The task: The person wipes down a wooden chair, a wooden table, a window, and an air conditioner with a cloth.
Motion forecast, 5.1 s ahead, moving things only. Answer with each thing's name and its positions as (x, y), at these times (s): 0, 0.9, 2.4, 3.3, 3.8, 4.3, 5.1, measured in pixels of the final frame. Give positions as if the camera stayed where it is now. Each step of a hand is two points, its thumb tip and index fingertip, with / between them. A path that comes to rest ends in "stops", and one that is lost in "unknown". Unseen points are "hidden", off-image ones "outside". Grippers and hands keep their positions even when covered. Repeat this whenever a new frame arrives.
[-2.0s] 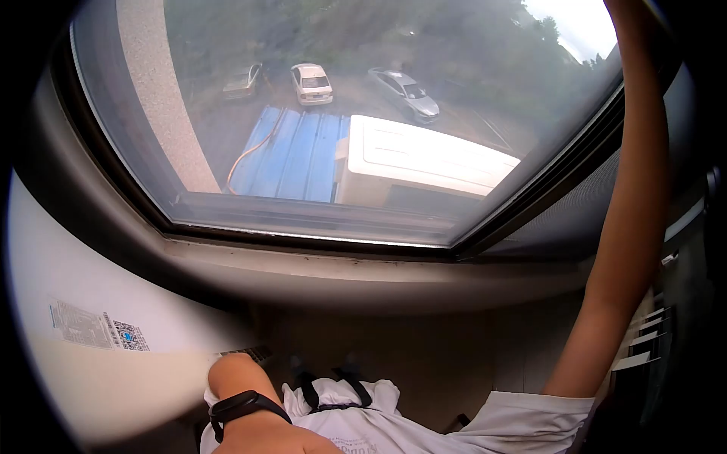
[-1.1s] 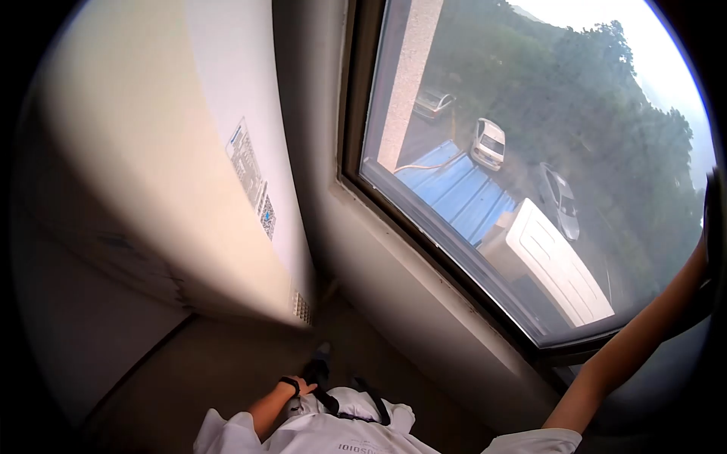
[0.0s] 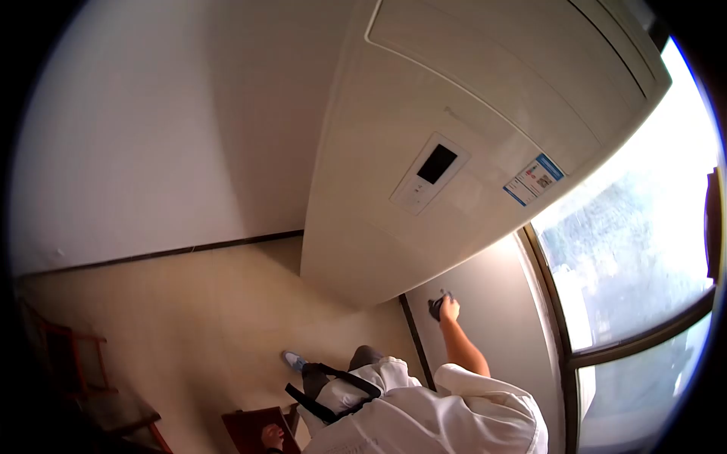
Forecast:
gray cleaning cloth: (437, 306) (532, 196) (538, 173) (179, 278) (111, 283) (103, 248) hidden
left hand: (278, 428)/(276, 425) (313, 375)/(313, 375) (287, 384)/(290, 386) (202, 386)/(205, 386) (163, 374)/(167, 372) (47, 338)/(46, 337) unknown
right hand: (445, 294)/(445, 296) (521, 208)/(541, 185) (538, 180)/(544, 163) (163, 272)/(169, 279) (109, 277)/(113, 284) (99, 239)/(105, 243) unknown

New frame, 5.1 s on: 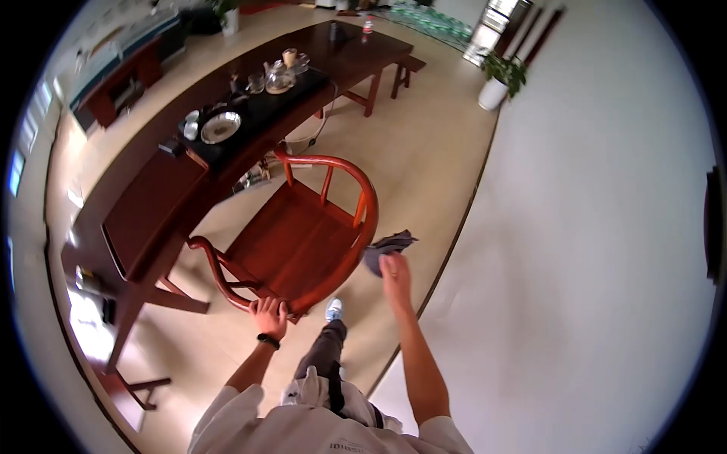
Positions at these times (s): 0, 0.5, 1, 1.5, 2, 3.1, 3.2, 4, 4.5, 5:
gray cleaning cloth: (386, 250) (364, 203) (337, 171) (338, 173) (347, 181) (305, 170) (301, 171) (273, 158) stops
left hand: (282, 305)/(281, 302) (280, 304)/(280, 306) (271, 294)/(270, 293) (270, 295)/(266, 293) (250, 301)/(222, 303) (236, 300)/(230, 309) stops
right hand: (380, 260)/(382, 259) (364, 208)/(387, 191) (340, 177)/(341, 156) (343, 179)/(341, 158) (351, 184)/(350, 163) (313, 170)/(311, 157) (308, 170)/(306, 157) (275, 161)/(285, 152) (270, 156)/(280, 150) (271, 160)/(279, 150)

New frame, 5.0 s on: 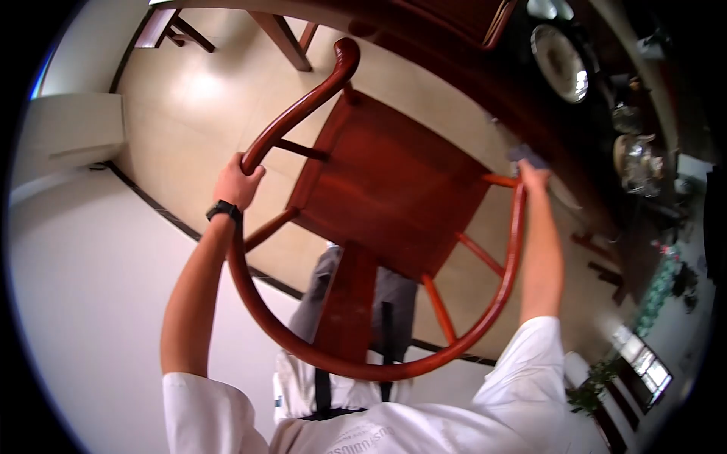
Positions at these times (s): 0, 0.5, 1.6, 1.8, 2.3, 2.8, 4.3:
gray cleaning cloth: (526, 157) (495, 288) (442, 342) (443, 336) (443, 346) (420, 368) (419, 378)
left hand: (260, 166)/(249, 160) (263, 164)/(250, 157) (265, 158)/(254, 148) (266, 154)/(256, 145) (269, 161)/(258, 151) (266, 163)/(258, 154) (267, 149)/(265, 142)
right hand: (518, 157)/(534, 162) (482, 298)/(494, 291) (432, 344)/(464, 347) (434, 340)/(465, 342) (432, 347)/(472, 350) (421, 390)/(435, 377) (427, 390)/(435, 379)

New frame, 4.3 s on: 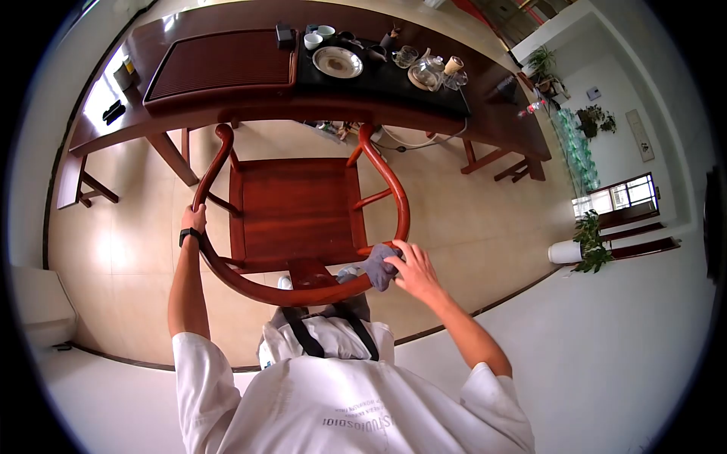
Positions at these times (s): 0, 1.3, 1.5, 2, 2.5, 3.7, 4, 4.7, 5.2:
gray cleaning cloth: (381, 267) (327, 292) (386, 268) (379, 275) (264, 301) (247, 291) (300, 305) (245, 290) (226, 276)
left hand: (202, 204)/(198, 206) (203, 204)/(195, 208) (204, 204)/(195, 207) (206, 203)/(193, 207) (215, 197)/(206, 184) (251, 290)/(253, 276) (301, 305)/(303, 283) (244, 286)/(250, 276) (238, 286)/(207, 277)
right hand: (399, 276)/(388, 254) (336, 294)/(328, 283) (388, 262)/(380, 258) (380, 273)/(368, 264) (276, 304)/(257, 272) (393, 226)/(398, 225) stops

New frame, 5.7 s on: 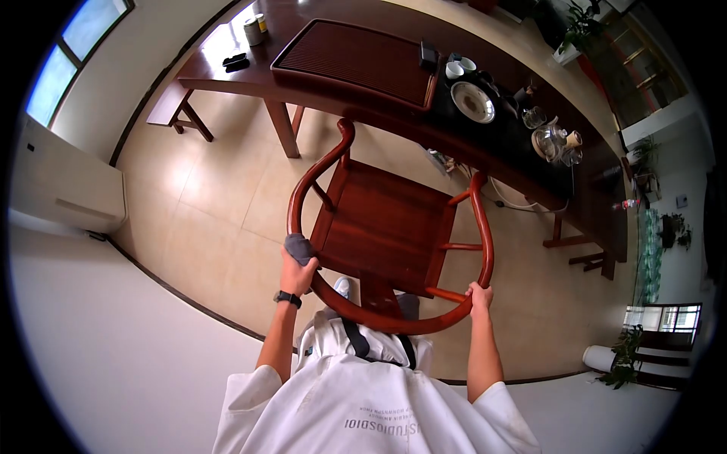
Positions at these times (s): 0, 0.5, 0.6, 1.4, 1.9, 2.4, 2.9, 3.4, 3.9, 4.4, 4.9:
gray cleaning cloth: (299, 249) (299, 221) (300, 218) (317, 181) (346, 146) (344, 132) (344, 131) (339, 148) (348, 158) (344, 165) (305, 196)
left hand: (312, 258)/(292, 244) (313, 233)/(279, 205) (309, 230)/(280, 201) (313, 174)/(312, 163) (347, 149)/(336, 133) (350, 135)/(326, 126) (352, 125)/(340, 124) (343, 139)/(343, 138) (352, 156)/(349, 146) (341, 168)/(342, 155) (307, 189)/(307, 181)
right hand: (472, 283)/(476, 283) (472, 285)/(476, 285) (472, 283)/(477, 283) (471, 286)/(477, 286) (472, 290)/(477, 287) (469, 290)/(479, 290) (472, 208)/(477, 211) (473, 208)/(477, 211) stops

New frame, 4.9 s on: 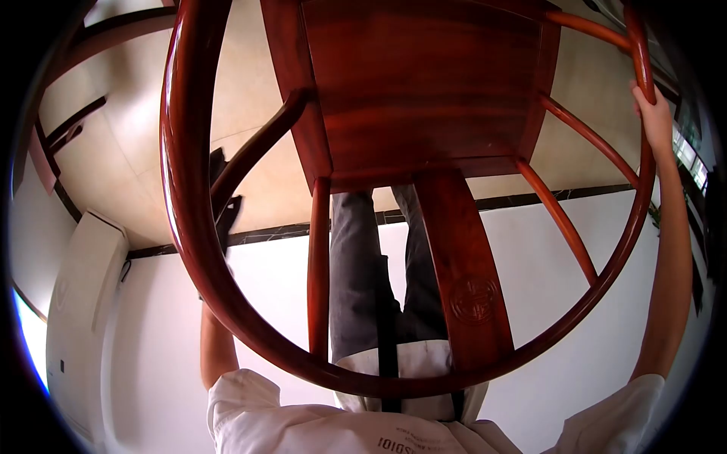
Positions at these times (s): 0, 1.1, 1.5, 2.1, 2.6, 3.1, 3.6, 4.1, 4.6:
gray cleaning cloth: (224, 199) (284, 134) (297, 304) (320, 258) (316, 188) (390, 169) (457, 216) (461, 204) (465, 191)
left hand: (215, 179)/(199, 155) (274, 163)/(257, 138) (299, 324)/(291, 297) (348, 281)/(313, 267) (334, 195)/(312, 184) (418, 187)/(405, 168) (432, 277)/(438, 253) (55, 165)/(67, 134) (187, 12)/(166, 16)
right hand: (634, 81)/(632, 81) (632, 82)/(630, 81) (632, 82)/(629, 81) (631, 82)/(631, 82) (643, 82)/(637, 75) (582, 239)/(579, 227) (455, 213)/(445, 205) (465, 193)/(455, 182) (471, 198)/(460, 186)

